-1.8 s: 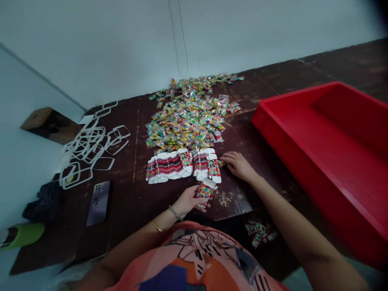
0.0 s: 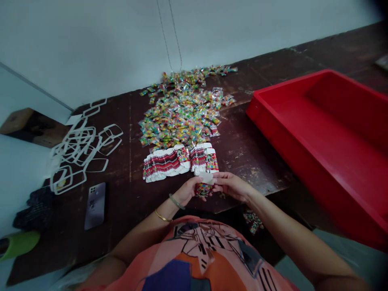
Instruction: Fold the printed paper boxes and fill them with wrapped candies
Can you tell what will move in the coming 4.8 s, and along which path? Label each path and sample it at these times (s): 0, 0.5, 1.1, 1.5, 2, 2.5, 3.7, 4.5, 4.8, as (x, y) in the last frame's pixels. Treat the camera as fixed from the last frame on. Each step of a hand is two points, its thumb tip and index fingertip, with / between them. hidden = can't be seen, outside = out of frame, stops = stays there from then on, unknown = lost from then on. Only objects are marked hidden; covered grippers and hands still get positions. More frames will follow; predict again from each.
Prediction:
printed paper candy box: (205, 188) (206, 181) (225, 202) hidden hidden hidden hidden hidden hidden
printed paper candy box: (211, 162) (211, 162) (211, 162) (212, 158) (206, 179) (211, 202) (202, 216) (196, 188) (216, 191)
clear packet of colorful candies: hidden hidden hidden hidden (214, 131) (214, 131) (214, 131) (229, 157) (231, 170)
clear packet of colorful candies: hidden hidden hidden hidden hidden hidden hidden (233, 145) (242, 167)
left hand: (203, 178)/(212, 181) (208, 180)/(214, 177) (221, 195)/(227, 190) (204, 177)/(209, 179) (210, 191)/(212, 185) (225, 206)/(219, 202) (205, 216)/(209, 191) (199, 188)/(201, 185) (220, 195)/(220, 188)
right hand: (214, 181)/(210, 178) (211, 182)/(203, 178) (234, 196)/(225, 191) (218, 175)/(212, 170) (213, 185)/(209, 180) (216, 197)/(216, 198) (209, 218)/(198, 212) (228, 163)/(229, 149) (233, 180)/(231, 173)

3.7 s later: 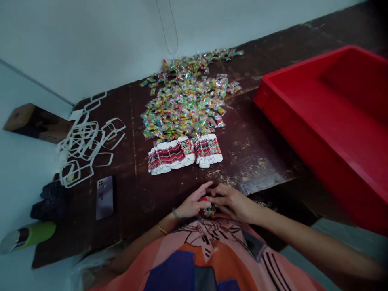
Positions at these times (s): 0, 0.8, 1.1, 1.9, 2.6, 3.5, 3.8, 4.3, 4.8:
printed paper candy box: (209, 209) (202, 181) (222, 184) (218, 185) (221, 187) (286, 219) hidden hidden hidden
printed paper candy box: (215, 147) (215, 147) (215, 147) (215, 147) (215, 147) (215, 147) (215, 146) (217, 188) (227, 184)
clear packet of colorful candies: (219, 123) (234, 150) (237, 163) (224, 170) hidden hidden hidden hidden hidden
clear packet of colorful candies: hidden (239, 137) (247, 160) (242, 153) stops
left hand: (211, 208)/(214, 184) (205, 182)/(206, 178) (226, 188)/(225, 181) (223, 189)/(221, 178) (220, 186)/(223, 182) (222, 174)/(224, 176) (213, 171)/(216, 175) (227, 191)/(225, 192) (228, 181)/(219, 170)
right hand: (215, 210)/(204, 205) (233, 155)/(234, 141) (239, 172)/(236, 166) (221, 172)/(224, 171) (220, 186)/(215, 182) (243, 176)/(237, 174) (220, 158)/(214, 157) (219, 181)/(219, 178) (237, 178)/(234, 165)

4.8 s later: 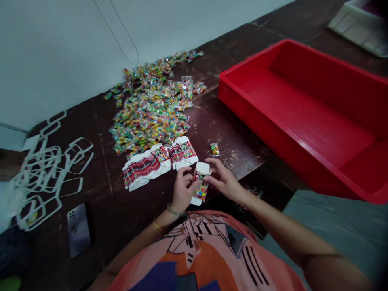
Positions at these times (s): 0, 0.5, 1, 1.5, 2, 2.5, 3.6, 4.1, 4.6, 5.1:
printed paper candy box: (201, 184) (194, 208) (187, 211) (178, 209) (192, 186) (196, 190) (193, 182) (231, 201) hidden hidden
printed paper candy box: hidden hidden hidden hidden hidden hidden hidden (186, 151) (181, 174) (189, 192)
clear packet of colorful candies: (215, 150) (215, 150) (215, 150) (209, 165) (202, 185) (195, 180) hidden hidden hidden hidden
left hand: (201, 181)/(193, 172) (196, 198)/(195, 190) (182, 209)/(188, 187) (176, 209)/(177, 199) (193, 189)/(190, 184) (201, 196)/(199, 178) (194, 179)/(200, 171) (206, 186)/(212, 178) (182, 174)/(189, 172) (200, 195)/(199, 192)
right hand: (207, 177)/(204, 165) (200, 202)/(195, 200) (184, 203)/(180, 203) (208, 169)/(204, 156) (202, 179)/(199, 176) (196, 180)/(192, 181) (197, 174)/(191, 172) (224, 191)/(220, 192) (197, 180)/(190, 177) (190, 188)/(192, 187)

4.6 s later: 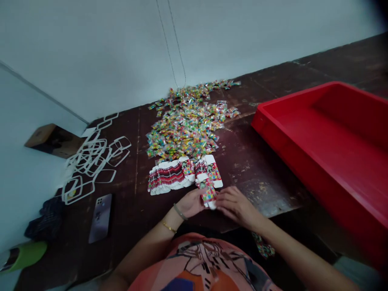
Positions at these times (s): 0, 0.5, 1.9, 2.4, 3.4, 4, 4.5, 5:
printed paper candy box: (208, 192) (215, 214) (212, 221) (210, 220) (210, 234) (207, 237) (205, 238) (181, 220)
left hand: (209, 193)/(214, 192) (224, 222)/(222, 218) (222, 230)/(222, 221) (217, 227)/(212, 224) (209, 225)/(211, 218) (207, 233)/(214, 218) (210, 233)/(215, 219) (186, 224)/(192, 216)
right hand: (222, 203)/(215, 198) (215, 210)/(217, 210) (216, 220)/(218, 223) (212, 221)/(213, 222) (214, 227)/(213, 223) (208, 223)/(204, 221) (215, 229)/(204, 228) (218, 151)/(214, 147)

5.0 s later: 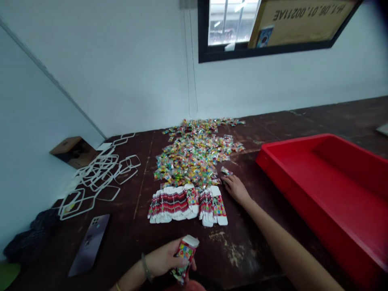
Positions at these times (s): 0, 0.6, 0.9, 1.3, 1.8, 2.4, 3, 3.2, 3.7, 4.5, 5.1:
printed paper candy box: (184, 259) (216, 243) (216, 241) (217, 242) (227, 234) hidden hidden hidden hidden hidden hidden
printed paper candy box: (219, 206) (219, 206) (219, 206) (219, 206) (219, 206) (219, 206) (226, 202) (214, 225) (220, 268) (218, 283) outside
clear packet of colorful candies: (224, 179) (223, 225) hidden hidden hidden hidden hidden hidden hidden hidden hidden
clear packet of colorful candies: (226, 171) (239, 177) stops
left hand: (189, 265)/(194, 255) (223, 264)/(224, 231) (214, 229)/(223, 236) (214, 228)/(225, 234) (224, 234)/(231, 232) unknown
right hand: (225, 183)/(222, 178) (223, 224)/(224, 224) (229, 232)/(223, 224) (231, 237)/(226, 231) (231, 236)/(223, 228) (267, 267)/(259, 261) (239, 219)/(235, 215) (223, 248)/(220, 245) (221, 261)/(223, 260) (230, 265)/(227, 266) (216, 276)/(214, 281)

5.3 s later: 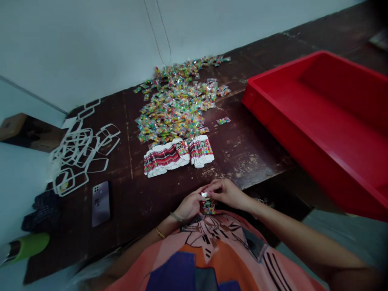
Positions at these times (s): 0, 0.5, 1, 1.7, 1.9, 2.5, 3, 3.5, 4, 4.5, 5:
printed paper candy box: (208, 205) (201, 203) (192, 174) (204, 181) (204, 178) (207, 178) hidden hidden hidden hidden hidden
printed paper candy box: (207, 148) (207, 148) (207, 148) (207, 148) (207, 148) (207, 148) (205, 147) (205, 172) (206, 181) (211, 191) (205, 197)
clear packet of colorful candies: (224, 121) (224, 121) (210, 159) hidden hidden hidden hidden hidden hidden hidden hidden
left hand: (205, 199)/(211, 185) (204, 203)/(208, 191) (198, 183)/(196, 173) (205, 172)/(212, 175) (202, 171)/(212, 177) (214, 178)/(217, 172) (202, 169)/(203, 169) (208, 177)/(211, 175) (217, 186)/(211, 184) (209, 204)/(211, 190) (205, 195)/(206, 181)
right hand: (208, 193)/(204, 196) (214, 158)/(208, 153) (221, 155)/(217, 153) (211, 171)/(204, 171) (214, 170)/(209, 166) (214, 174)/(207, 169) (209, 155)/(203, 144) (208, 169)/(202, 164) (207, 180)/(206, 180) unknown

